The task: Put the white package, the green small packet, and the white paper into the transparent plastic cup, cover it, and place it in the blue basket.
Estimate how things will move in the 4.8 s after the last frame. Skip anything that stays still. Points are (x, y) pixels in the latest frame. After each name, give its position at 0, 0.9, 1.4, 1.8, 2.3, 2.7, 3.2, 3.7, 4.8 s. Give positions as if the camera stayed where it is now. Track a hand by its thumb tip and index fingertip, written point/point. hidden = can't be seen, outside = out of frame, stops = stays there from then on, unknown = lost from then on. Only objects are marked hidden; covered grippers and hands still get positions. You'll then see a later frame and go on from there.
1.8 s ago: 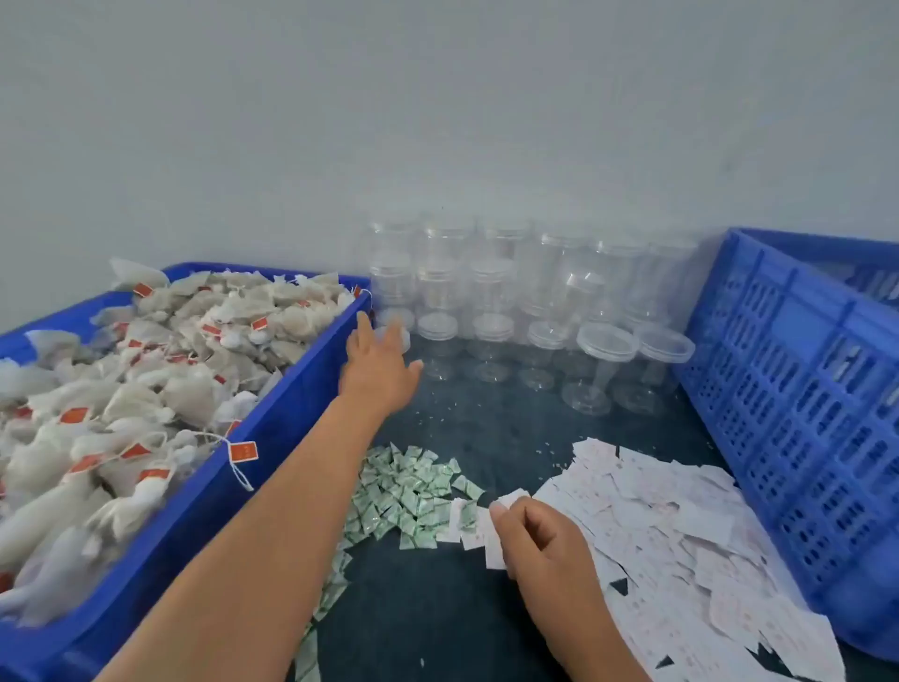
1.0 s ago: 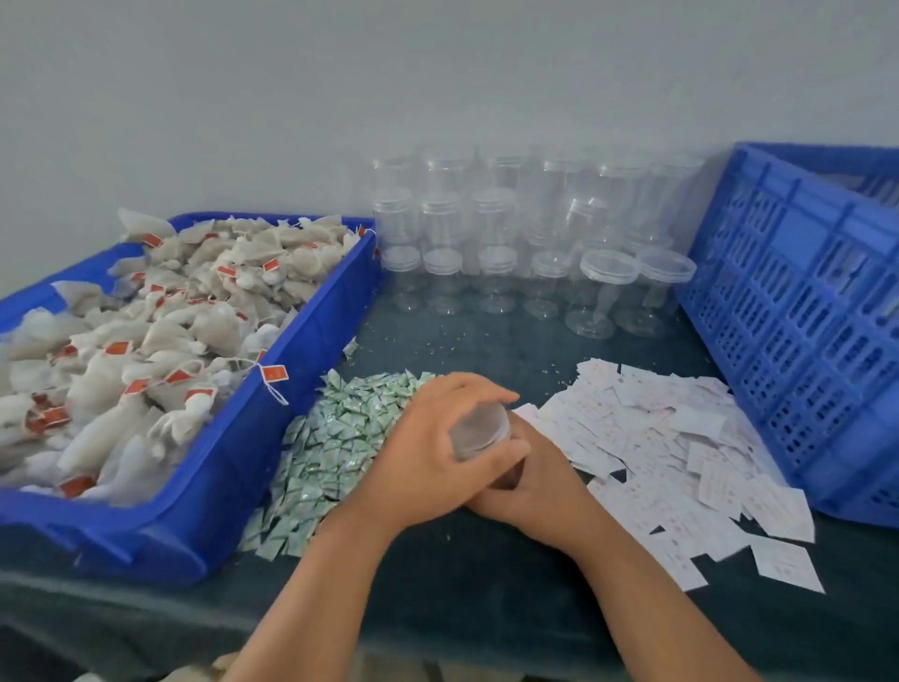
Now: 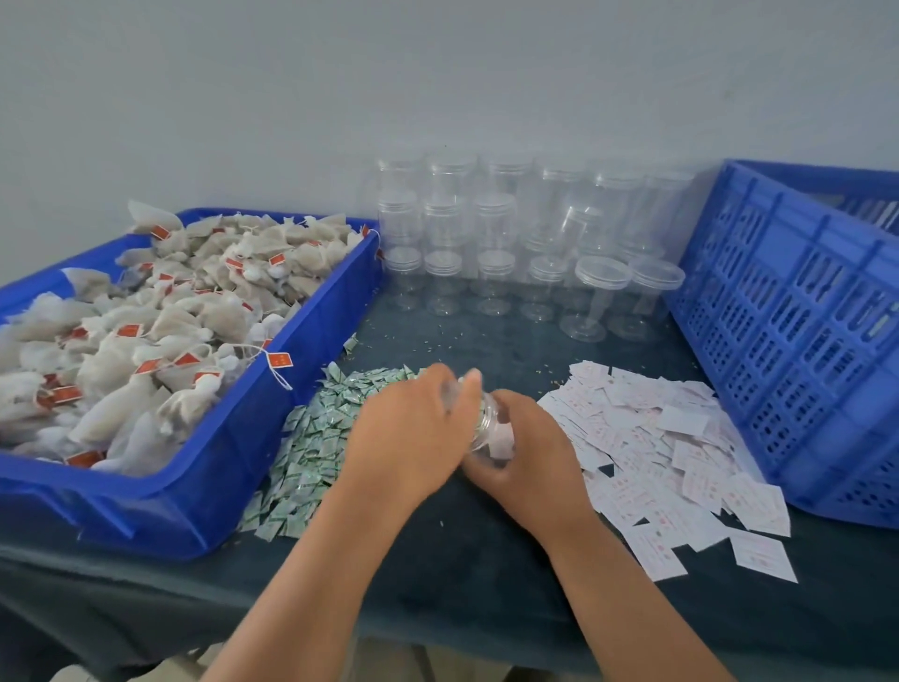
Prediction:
transparent plastic cup: (486, 429) (511, 424) (505, 427) (501, 427) (502, 427) (500, 427) stops
round translucent lid: (458, 402) (442, 469) stops
bunch of white tea bags: hidden hidden (215, 278) (255, 265) (242, 333) (220, 327) (461, 355) (487, 392) (492, 422)
single white tea bag: hidden (207, 399) (197, 375) (280, 355) (310, 391) (310, 391) (310, 391) hidden hidden
left hand: (475, 375)/(453, 395) (217, 333)/(261, 292) (221, 283)/(224, 266) (246, 260)/(246, 259) (229, 321)/(213, 313) (188, 321)/(182, 323) (463, 350)/(456, 335) (478, 381)/(489, 362) (310, 405)/(324, 415)

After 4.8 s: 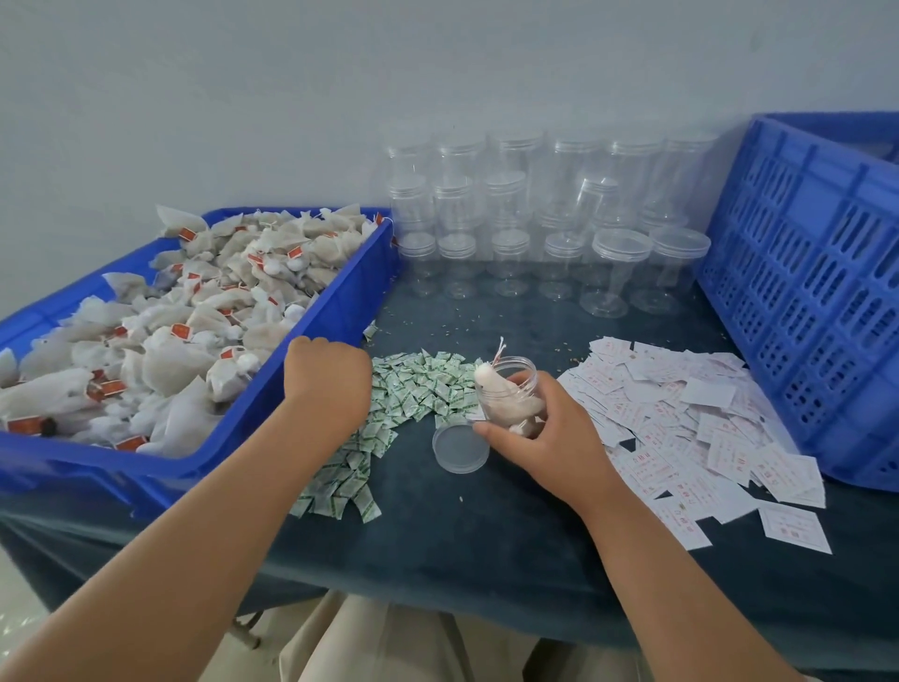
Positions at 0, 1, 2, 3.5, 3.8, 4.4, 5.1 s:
transparent plastic cup: (510, 401) (516, 422) (508, 401) (520, 398) stops
bunch of white tea bags: (507, 399) (516, 425) (513, 413) (524, 412) (528, 408) stops
single white tea bag: hidden (519, 410) (507, 399) (531, 397) stops
small green packet: hidden hidden (418, 357) (516, 388) (520, 384) (516, 381) hidden
white paper slip: hidden hidden hidden hidden (487, 371) (476, 313) (516, 375)
left hand: (331, 390)/(345, 399) (518, 370)/(511, 381) (419, 351)/(427, 358) unknown
right hand: (475, 424)/(503, 392) (474, 435)/(500, 414) (474, 429)/(499, 387) (487, 420)/(518, 379) stops

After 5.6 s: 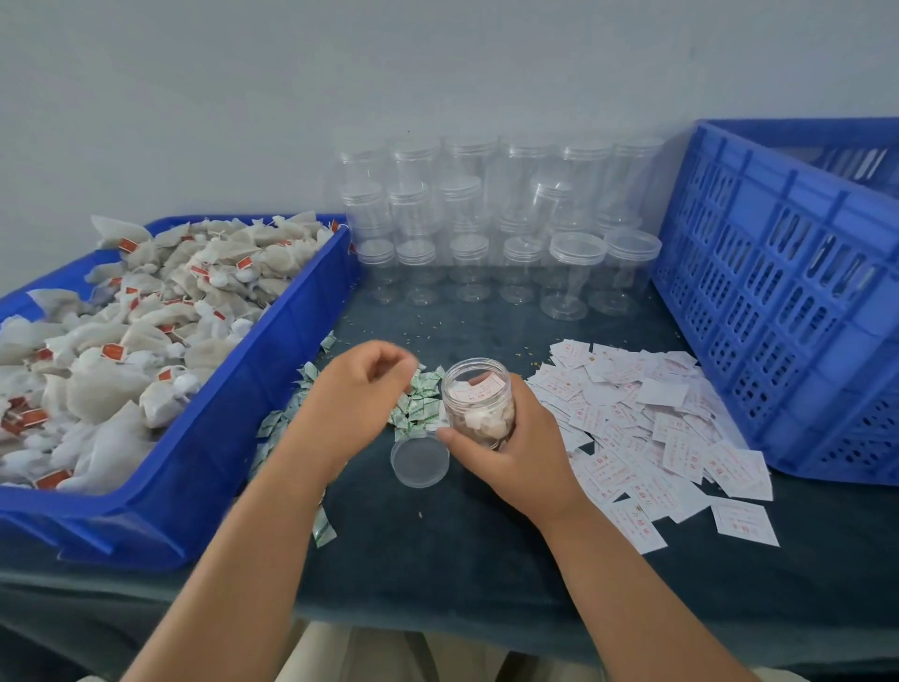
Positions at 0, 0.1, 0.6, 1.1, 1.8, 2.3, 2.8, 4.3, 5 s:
transparent plastic cup: (479, 404) (478, 404) (464, 417) (461, 426) (467, 446) (468, 433) (467, 452) (508, 413) outside
round translucent lid: (420, 460) (422, 461) (390, 389) (445, 407) (437, 400) (442, 391) (449, 387) (519, 381) outside
bunch of white tea bags: (485, 419) (484, 419) (471, 431) (462, 428) (469, 451) (469, 440) (467, 466) (499, 424) outside
single white tea bag: (480, 409) (480, 409) (467, 420) hidden hidden hidden hidden hidden outside
white paper slip: (480, 388) (480, 387) (459, 400) hidden hidden hidden hidden hidden hidden
left hand: (415, 356)/(415, 367) (426, 425)/(407, 424) (402, 395)/(403, 360) (503, 437)/(445, 375) (490, 397)/(465, 370) (491, 386)/(451, 357) (488, 387)/(464, 348) (463, 378)/(508, 383) (892, 447)/(843, 332)
right hand: (440, 427)/(469, 380) (438, 426)/(469, 384) (433, 449)/(457, 392) (437, 457)/(450, 433) (428, 466)/(445, 440) (435, 449)/(439, 418) (429, 440)/(432, 421) (491, 420)/(506, 354) outside

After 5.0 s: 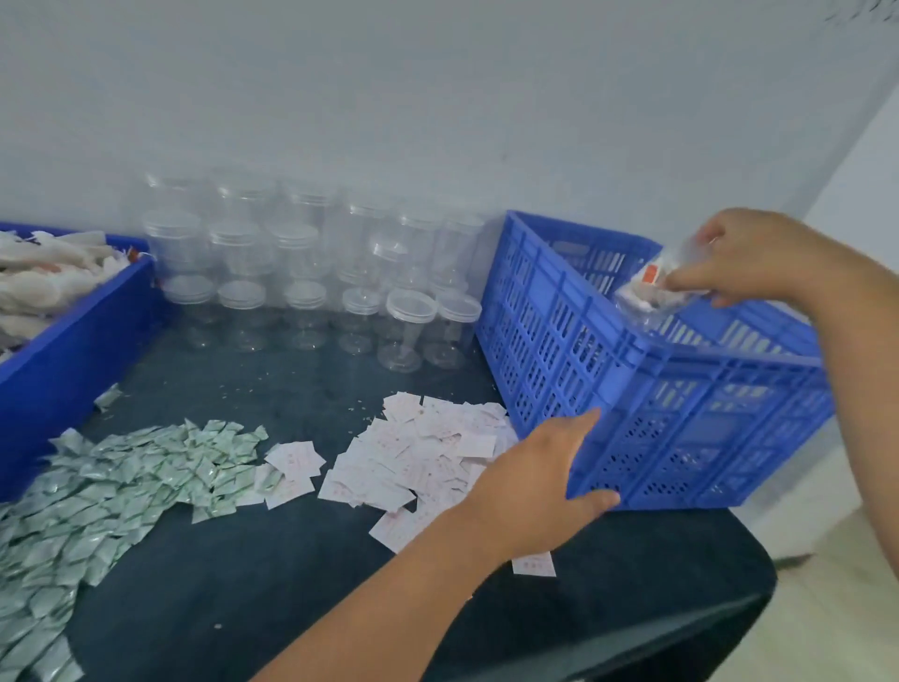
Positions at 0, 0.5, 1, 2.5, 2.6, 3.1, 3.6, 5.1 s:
transparent plastic cup: (240, 255) (240, 255) (240, 255) (249, 254) (250, 253) (273, 420) (267, 531) (268, 496)
round translucent lid: (237, 231) (237, 231) (237, 231) (244, 230) (244, 229) (267, 372) (253, 501) (200, 502)
left hand: (617, 492)/(590, 402) (569, 479)/(580, 433) (560, 482)/(572, 454) (258, 249)/(248, 229) (250, 247)/(245, 227) (286, 391)/(257, 335) (296, 517)/(265, 475) (219, 484)/(200, 485)

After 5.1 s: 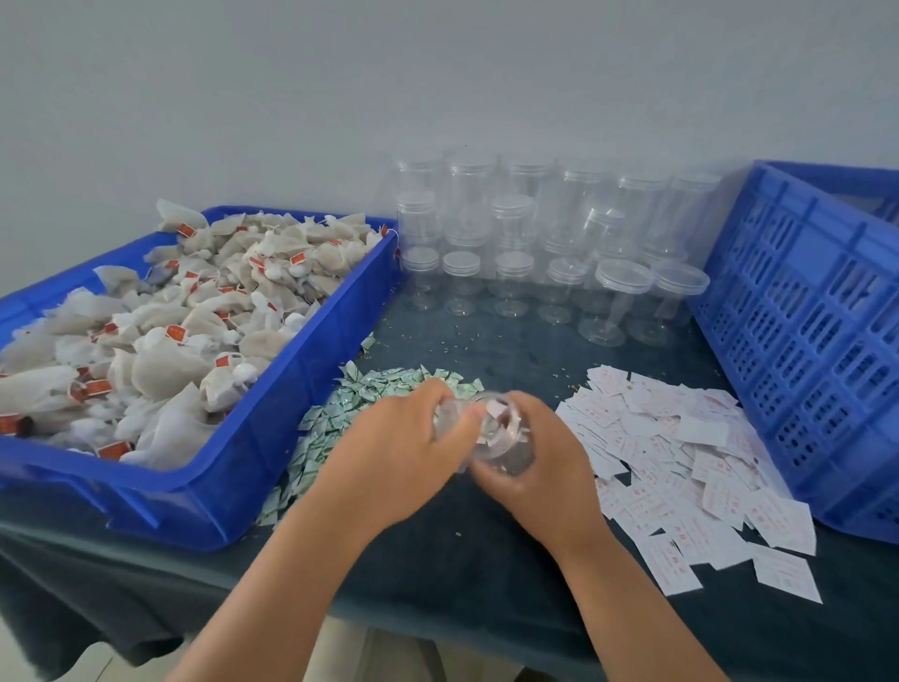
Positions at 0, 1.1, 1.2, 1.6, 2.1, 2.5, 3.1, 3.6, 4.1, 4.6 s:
round translucent lid: (457, 425) (445, 458) (435, 458) stops
bunch of white tea bags: hidden hidden hidden (235, 383) (180, 282) (463, 382) (484, 392) (495, 414) (504, 427) (505, 445)
left hand: (479, 410)/(456, 411) (439, 404)/(433, 383) (418, 372)/(418, 379) (210, 416)/(231, 392) (202, 278)/(191, 292) (468, 385)/(451, 379) (493, 399)/(471, 394) (505, 425)/(485, 416) (501, 397)/(490, 376) (460, 436)/(492, 454)
right hand: (467, 453)/(489, 407) (466, 461)/(488, 407) (462, 465)/(485, 409) (460, 472)/(484, 411) (457, 469)/(484, 414) (458, 472)/(483, 419) (460, 465)/(487, 426) (460, 468)/(487, 427) (466, 460)/(492, 413) (467, 467)/(484, 422)

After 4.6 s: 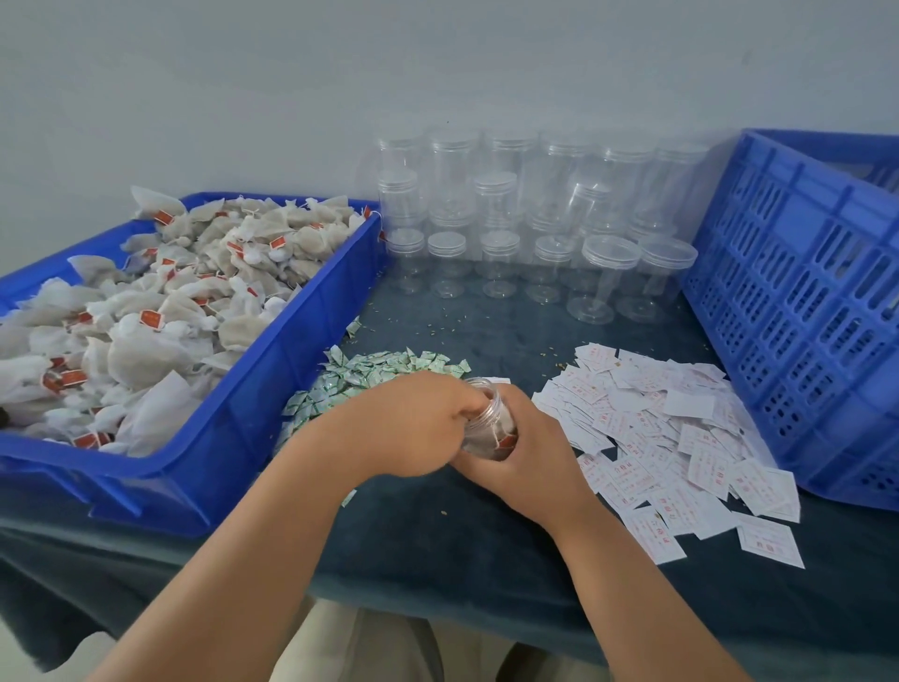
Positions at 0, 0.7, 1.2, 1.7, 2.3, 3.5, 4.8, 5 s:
transparent plastic cup: (486, 422) (487, 410) (483, 412) (491, 412) (575, 374) (510, 400) (487, 411) (500, 415)
round translucent lid: (420, 439) (420, 439) (420, 439) (420, 439) (420, 439) (420, 439) (428, 370) (483, 406)
bunch of white tea bags: (487, 423) (488, 413) (484, 415) (492, 416) (575, 380) (512, 407) (491, 419) (503, 419)
small green packet: hidden (398, 398) (423, 349) hidden hidden hidden hidden hidden
white paper slip: hidden hidden hidden hidden (501, 387) (500, 384) (479, 405) hidden
left hand: (442, 415)/(475, 433) (400, 396)/(394, 394) (427, 330)/(420, 311) (465, 362)/(489, 359) (500, 385)/(483, 389) (516, 380)/(496, 364) (463, 360)/(456, 336) (542, 455)/(505, 362)
right hand: (449, 445)/(467, 401) (449, 441)/(479, 391) (449, 441)/(477, 393) (449, 441)/(477, 391) (535, 370)/(571, 356) (469, 417)/(500, 366) (447, 447)/(484, 393) (463, 440)/(478, 397)

